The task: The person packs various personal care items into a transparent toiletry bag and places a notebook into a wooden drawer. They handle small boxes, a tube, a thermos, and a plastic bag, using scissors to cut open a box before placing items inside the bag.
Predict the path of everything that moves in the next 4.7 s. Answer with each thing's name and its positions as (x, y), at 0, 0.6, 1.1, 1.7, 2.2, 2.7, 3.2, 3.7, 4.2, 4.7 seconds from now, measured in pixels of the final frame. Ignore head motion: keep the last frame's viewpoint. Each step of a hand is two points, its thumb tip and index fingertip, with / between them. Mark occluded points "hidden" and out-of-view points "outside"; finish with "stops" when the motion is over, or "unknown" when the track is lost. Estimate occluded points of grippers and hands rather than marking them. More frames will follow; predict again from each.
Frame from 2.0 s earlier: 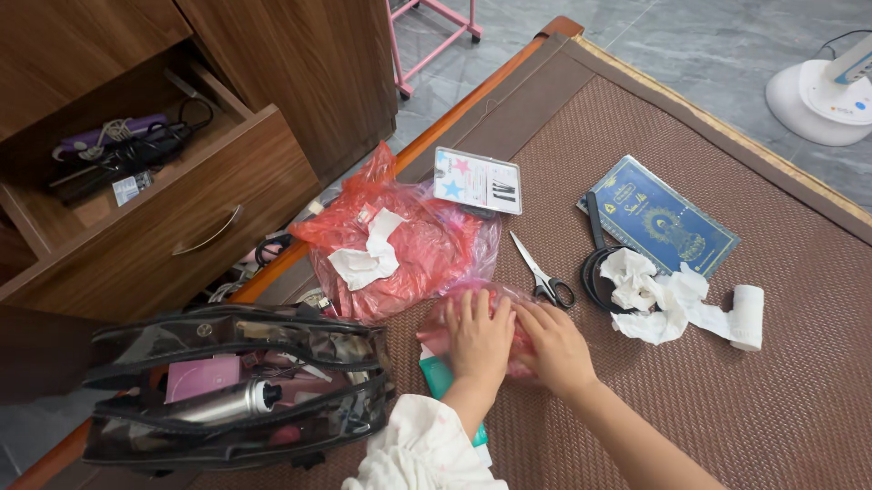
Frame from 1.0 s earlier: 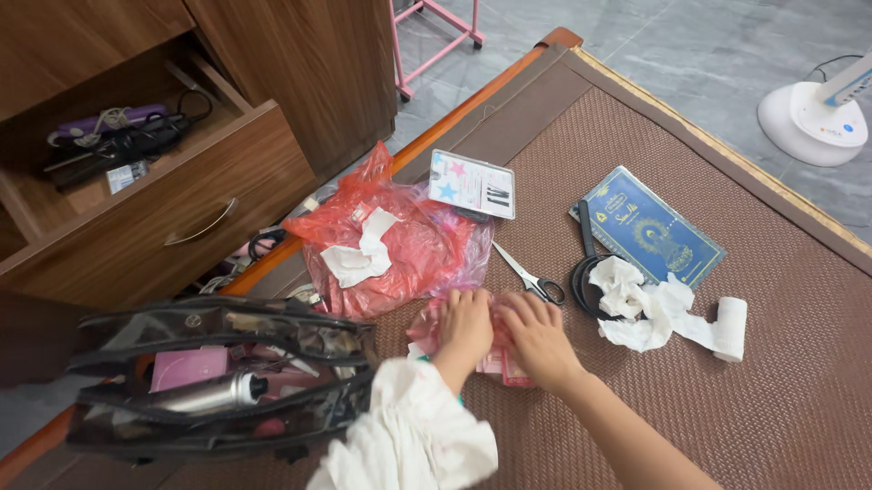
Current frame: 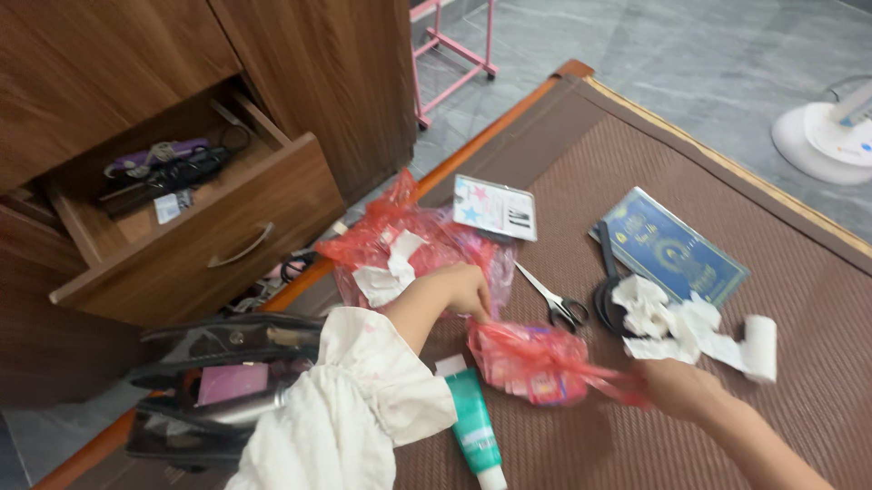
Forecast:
small red plastic bag of packets: (534, 362) (509, 333) stops
flat plastic case with star print: (495, 208) (484, 199) (491, 220) (505, 262) (282, 316) (249, 350) (258, 354) (267, 359) (307, 369) (318, 356)
silver spray can: (245, 408) (245, 408) (245, 408) (245, 408) (245, 408) (280, 395) (247, 392) (247, 408) (262, 393) (283, 394)
left hand: (478, 323)/(483, 310) (389, 254)/(393, 236) (381, 258)/(388, 242) (469, 268)/(469, 236) (250, 385)/(259, 381) (267, 420)/(273, 382) (230, 411)/(251, 373) (223, 422)/(251, 389) (243, 412)/(270, 369) (267, 420)/(291, 372)
right hand: (634, 377)/(630, 372) (482, 247)/(474, 189) (494, 228)/(502, 221) (523, 270)/(516, 249) (328, 328)/(316, 268) (286, 357)/(268, 320) (268, 345)/(256, 314) (274, 341)/(261, 315) (295, 351)/(275, 330) (346, 329)/(330, 325)

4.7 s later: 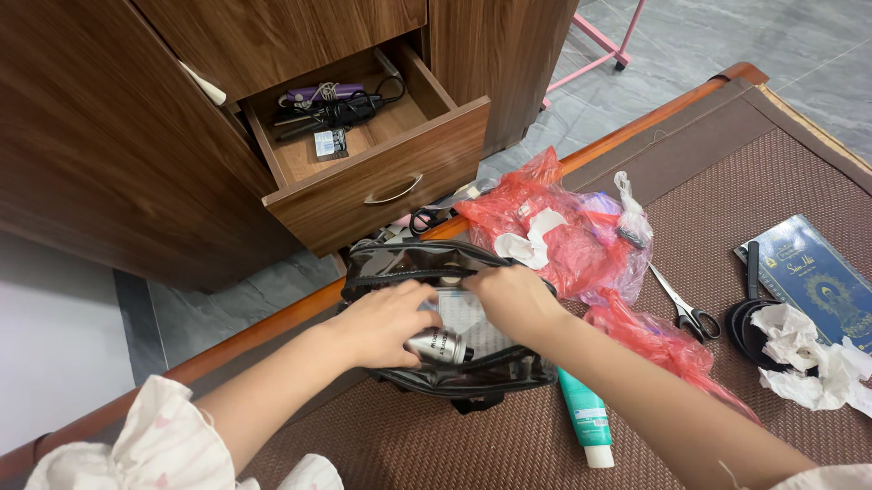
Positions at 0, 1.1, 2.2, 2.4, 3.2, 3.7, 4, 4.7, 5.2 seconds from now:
small knotted white plastic bag: (631, 214) (634, 209) (676, 213) (645, 229) (547, 234) (508, 262) (450, 342) stops
thin pink stick: hidden hidden hidden (533, 226) (476, 307) (473, 343) hidden hidden hidden
left hand: (413, 364)/(438, 326) (523, 223)/(543, 219) (515, 245)/(520, 230) (519, 232)/(522, 216) (439, 325)/(445, 306) (444, 334)/(455, 320) (422, 335)/(442, 325) (434, 321)/(438, 302) (468, 287)/(463, 284)
right hand: (490, 299)/(472, 291) (628, 236)/(643, 206) (697, 246)/(687, 242) (673, 256)/(657, 252) (564, 269)/(557, 257) (528, 294)/(532, 278) (496, 354)/(496, 339) (571, 241)/(575, 226) (558, 302)/(542, 290)

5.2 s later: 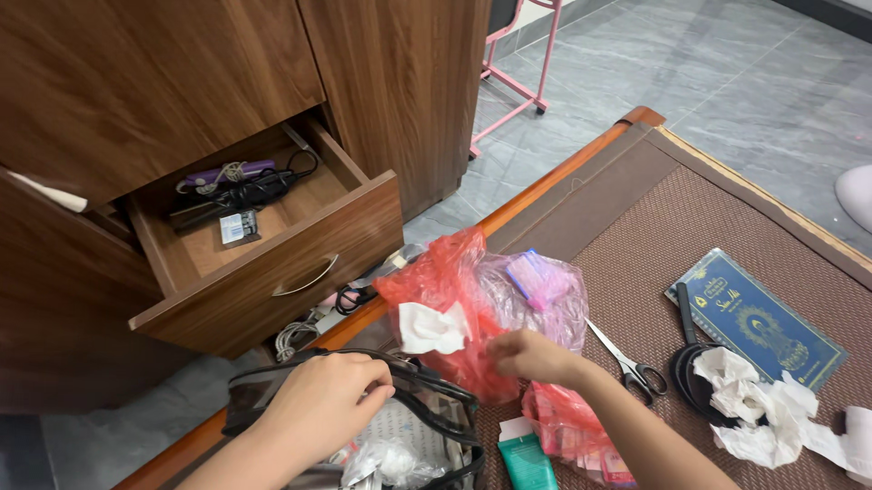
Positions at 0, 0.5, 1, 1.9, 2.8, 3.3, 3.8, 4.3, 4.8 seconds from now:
large red plastic bag: (447, 310) (480, 320) stops
pale purple plastic bag: (542, 297) (538, 285) (533, 321) (583, 369) stops
strip of blue and white sachets: (531, 275) (531, 275) (531, 275) (546, 275) (497, 327) (468, 353) (477, 380) (555, 385) (509, 343)
black-handled scissors: (631, 367) (631, 367) (631, 367) hidden hidden (629, 369) (632, 366) (655, 408) (594, 489)
transparent toiletry bag with black trim: (368, 425) (361, 421) (358, 428) (355, 457) stops
left hand: (388, 395)/(385, 388) (387, 401)/(386, 395) (421, 374)/(414, 367) (417, 379)/(426, 350) (479, 316)/(501, 312) (473, 286)/(496, 332) (501, 331)/(516, 330) (573, 406)/(580, 337) (543, 360)/(534, 309)
right hand: (502, 371)/(485, 358) (547, 313)/(542, 300) (548, 273)/(552, 284) (563, 285)/(562, 291) (620, 346)/(598, 336) (648, 400)/(652, 389) (635, 392)/(659, 391) (682, 435)/(593, 439) outside

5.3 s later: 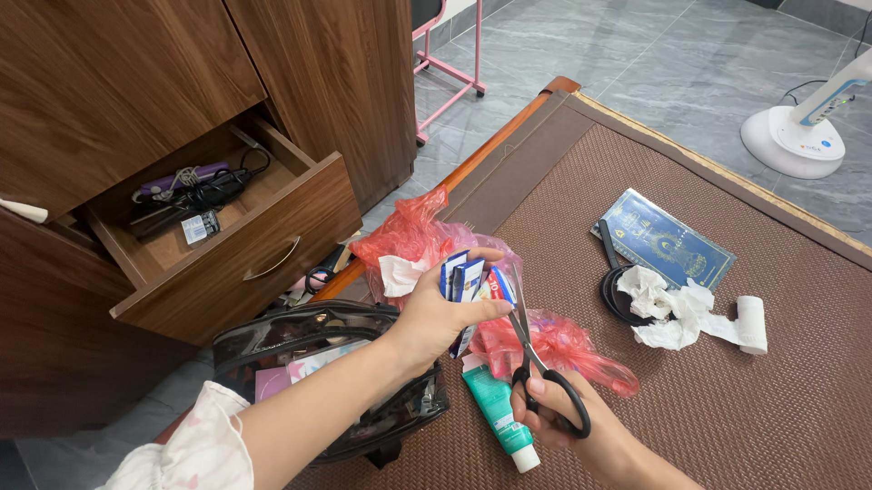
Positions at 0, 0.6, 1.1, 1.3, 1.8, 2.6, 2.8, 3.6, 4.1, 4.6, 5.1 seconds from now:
strip of blue and white sachets: (471, 280) (478, 287) (481, 290) (481, 290) (480, 292) (481, 291) (479, 291) (476, 289) (483, 283) (518, 317) (487, 298)
black-handled scissors: (529, 351) (533, 348) (533, 345) (533, 347) (532, 346) (533, 347) (534, 347) (535, 347) (537, 340) (575, 319) (670, 289)
left hand: (506, 310)/(500, 260) (518, 323)/(512, 267) (519, 325)/(514, 270) (520, 325)/(516, 271) (519, 327)/(515, 273) (519, 326)/(513, 270) (519, 326)/(513, 273) (517, 325)/(514, 262) (520, 322)/(474, 217) (545, 362)/(517, 242) (497, 291)/(498, 282)
right hand: (536, 376)/(524, 417) (538, 379)/(524, 409) (534, 383)/(518, 404) (534, 385)/(515, 404) (545, 387)/(513, 407) (543, 382)/(531, 417) (542, 383)/(527, 414) (545, 386)/(537, 421) (543, 373)/(543, 414) (552, 337)/(549, 359) (616, 314)/(618, 311)

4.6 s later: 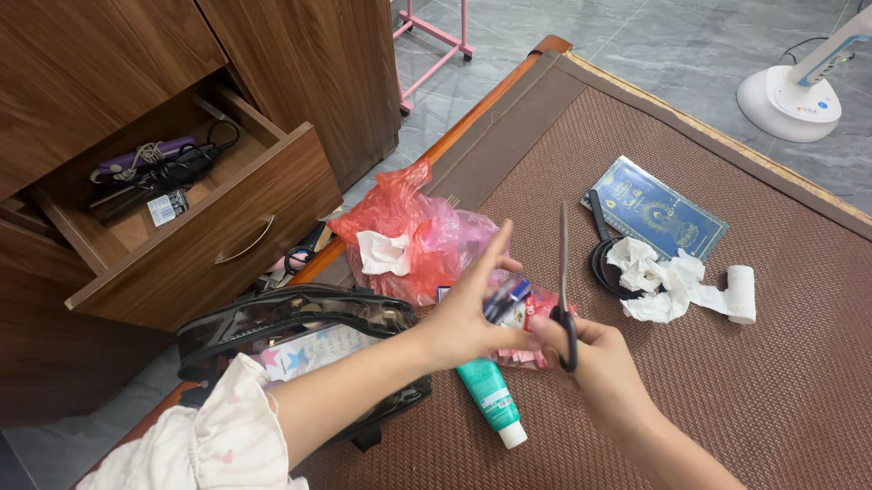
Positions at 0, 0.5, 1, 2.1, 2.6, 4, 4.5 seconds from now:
strip of blue and white sachets: (504, 302) (472, 284) (461, 247) (467, 244) stops
black-handled scissors: (564, 302) (663, 270) (596, 289) (527, 304) stops
single blue and white sachet: hidden (446, 326) (469, 316) stops
left hand: (532, 349)/(503, 224) (482, 276)/(483, 267) (459, 243)/(431, 214) (485, 244)/(439, 215) stops
right hand: (540, 322)/(537, 344) (606, 297)/(608, 294) (584, 302)/(544, 332) (537, 326)/(487, 370) stops

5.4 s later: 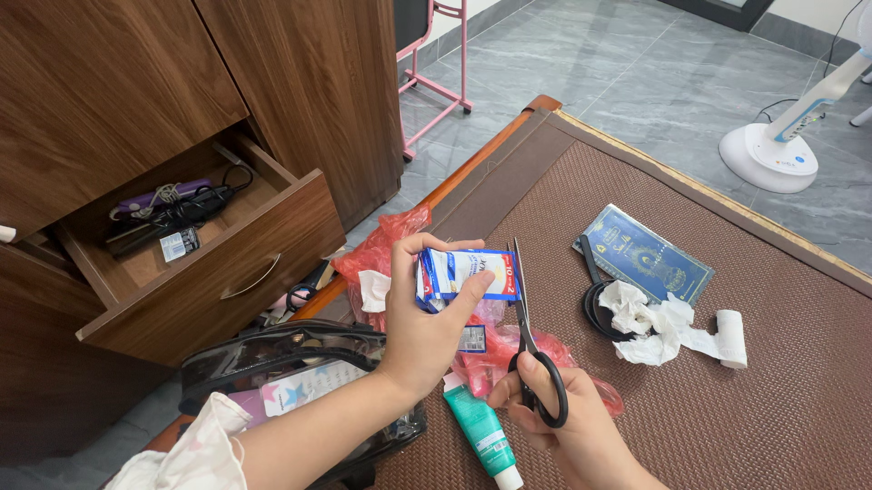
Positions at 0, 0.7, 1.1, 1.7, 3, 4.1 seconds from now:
strip of blue and white sachets: (466, 276) (484, 287) (500, 281) (451, 243) (481, 282) (480, 281)
black-handled scissors: (525, 328) (545, 274) (613, 245) (542, 332) (529, 330) (529, 332)
left hand: (485, 278)/(447, 250) (501, 307)/(481, 270) (476, 325)/(474, 274) (464, 276)/(448, 232) (489, 319)/(486, 270) (490, 319)/(482, 266)
right hand: (531, 354)/(498, 400) (513, 296)/(520, 311) (574, 273)/(586, 281) (561, 358)/(530, 409) (551, 363)/(503, 399) (555, 367)/(502, 403)

